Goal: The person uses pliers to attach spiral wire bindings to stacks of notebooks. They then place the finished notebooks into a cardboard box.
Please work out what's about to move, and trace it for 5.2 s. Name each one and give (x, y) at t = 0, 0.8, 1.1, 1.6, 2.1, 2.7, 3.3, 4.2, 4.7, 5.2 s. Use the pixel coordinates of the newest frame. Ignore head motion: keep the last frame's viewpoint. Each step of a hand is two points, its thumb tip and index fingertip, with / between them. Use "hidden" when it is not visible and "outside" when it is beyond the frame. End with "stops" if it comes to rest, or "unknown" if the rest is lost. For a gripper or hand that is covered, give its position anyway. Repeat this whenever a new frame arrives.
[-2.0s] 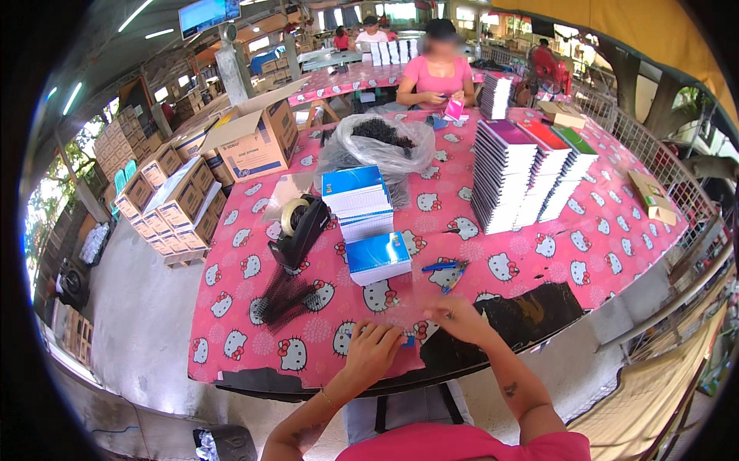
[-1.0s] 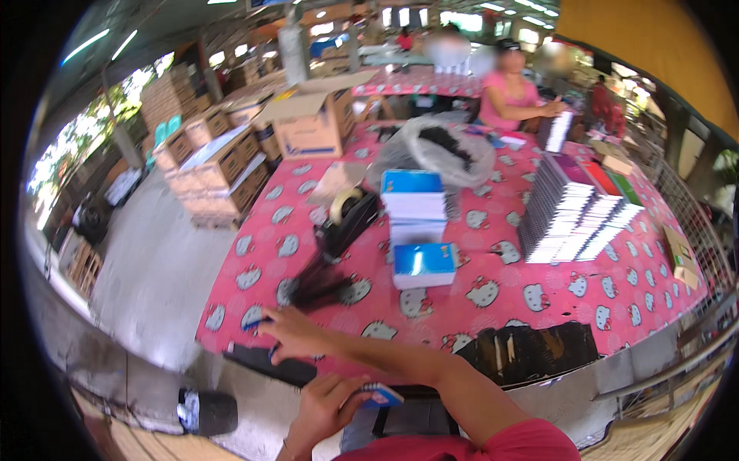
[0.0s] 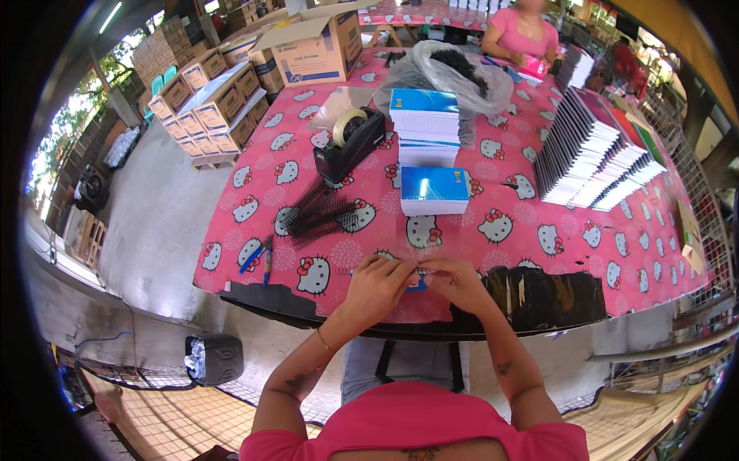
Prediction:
small blue notebook: (413, 280) (418, 299) (443, 244) (517, 238) stops
small blue notebook: (434, 183) (434, 183) (434, 183) (433, 190) (436, 259) (436, 264) (428, 265) (429, 273) (429, 273) (438, 269)
black spiral wire coil: hidden hidden hidden hidden hidden hidden (327, 221) (369, 258) (382, 254) (408, 252)
left hand: (413, 278)/(413, 264) (417, 293)/(418, 279) (445, 266)/(447, 251) (419, 214)/(434, 196) (412, 249)/(416, 220) (415, 264)/(423, 242) (332, 225)/(332, 211) (388, 262)/(389, 246) (409, 264)/(400, 236) (416, 285)/(408, 243)
right hand: (426, 278)/(420, 265) (428, 289)/(430, 281) (457, 267)/(474, 241) (508, 238)/(527, 209) (448, 263)/(452, 248) (448, 276)/(453, 257) (440, 269)/(441, 259) (441, 276)/(437, 264) (441, 273)/(439, 262) (443, 267)/(441, 253)

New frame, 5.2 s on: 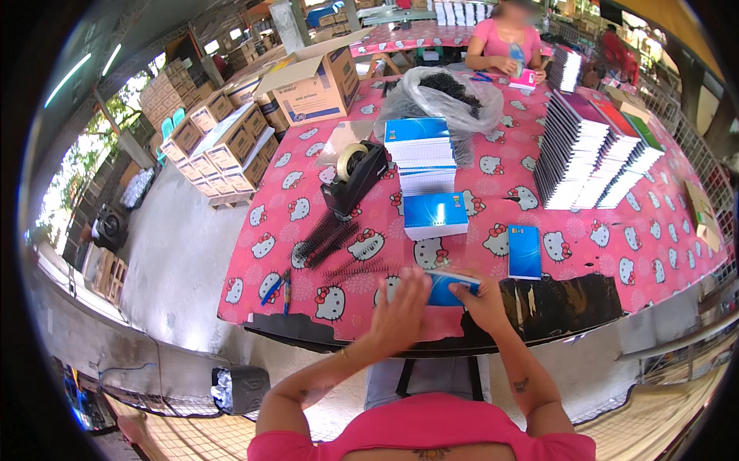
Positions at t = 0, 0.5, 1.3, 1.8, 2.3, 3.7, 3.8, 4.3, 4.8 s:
small blue notebook: (446, 288) (430, 299) (425, 306) (433, 308) (435, 303) (523, 253) stops
small blue notebook: (435, 210) (435, 210) (435, 210) (435, 210) (435, 210) (455, 258) (456, 275) (435, 294) (439, 295)
black spiral wire coil: (416, 274) (420, 286) (418, 297) (434, 302) (438, 297) hidden hidden hidden hidden
black spiral wire coil: hidden hidden hidden hidden hidden hidden hidden (348, 260) (385, 289)
left hand: (427, 305)/(415, 266) (442, 327)/(430, 288) (446, 335)/(440, 300) (447, 309)/(447, 295) (447, 306)/(448, 294) (429, 265)/(436, 251) (428, 275)/(436, 261) (361, 262)/(357, 253) (394, 296)/(394, 281)
right hand: (450, 286)/(446, 273) (442, 301)/(437, 285) (437, 310)/(432, 296) (439, 314)/(436, 300) (463, 301)/(458, 295) (475, 285)/(491, 250) (469, 292)/(482, 260) (445, 301)/(443, 284) (450, 303)/(443, 289)

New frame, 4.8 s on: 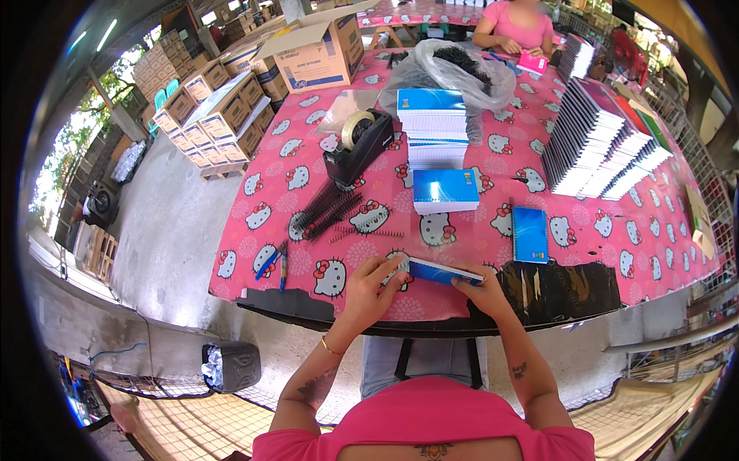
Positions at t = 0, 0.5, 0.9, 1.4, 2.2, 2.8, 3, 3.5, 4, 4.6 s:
small blue notebook: (445, 273) (444, 273) (443, 275) (447, 280) (450, 288) (451, 274) (451, 270) (456, 270) (451, 264) (458, 267)
black spiral wire coil: (390, 265) (390, 260) (392, 261) (404, 254) (408, 267) (416, 246) (421, 246) (439, 246) (445, 252) (455, 261)
left hand: (399, 273)/(400, 257) (396, 262)/(392, 261) (406, 271)/(410, 257) (424, 272)/(423, 255) (430, 282)/(428, 268) (435, 291)/(420, 246) (435, 295)/(423, 249) (454, 292)/(446, 246) (472, 299)/(467, 250) (466, 273)/(470, 257)
right hand: (455, 283)/(448, 267) (454, 281)/(448, 267) (452, 287)/(446, 273) (456, 289)/(453, 274) (462, 291)/(456, 278) (454, 278)/(450, 265) (453, 278)/(449, 263) (460, 280)/(455, 267) (461, 276)/(454, 256) (460, 275)/(457, 255)

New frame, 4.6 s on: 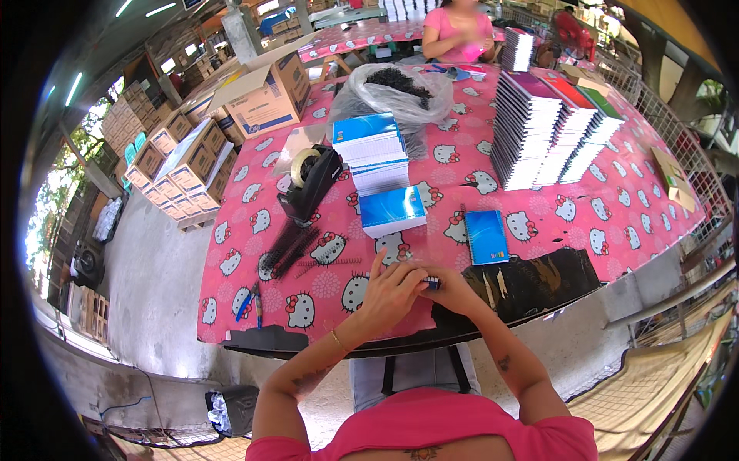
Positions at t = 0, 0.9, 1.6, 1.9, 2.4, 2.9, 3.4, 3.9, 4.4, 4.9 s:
small blue notebook: (416, 282) (459, 236) (489, 235) stops
small blue notebook: (391, 206) (391, 206) (391, 204) (428, 281) (417, 282) (417, 282) (419, 281) (416, 293) (421, 289) (423, 288)
black spiral wire coil: (416, 277) (456, 231) (474, 235) stops
black spiral wire coil: (330, 262) (330, 262) (330, 262) (330, 262) (323, 257) (358, 287) (362, 281) (365, 283) (384, 268) (404, 271)
left hand: (424, 286)/(425, 271) (446, 252)/(445, 235) (387, 216)/(391, 210) (409, 280)/(414, 258) (343, 261)/(338, 251) (370, 287)/(368, 276) (371, 280)/(368, 270) (390, 291)/(385, 275) (410, 302)/(392, 263) (423, 299)/(402, 254)
right hand: (421, 289)/(415, 271) (460, 264)/(473, 238) (441, 254)/(454, 214) (437, 278)/(440, 255) (430, 287)/(429, 274) (427, 287)/(423, 276) (428, 287)/(422, 275) (432, 295)/(427, 284) stops

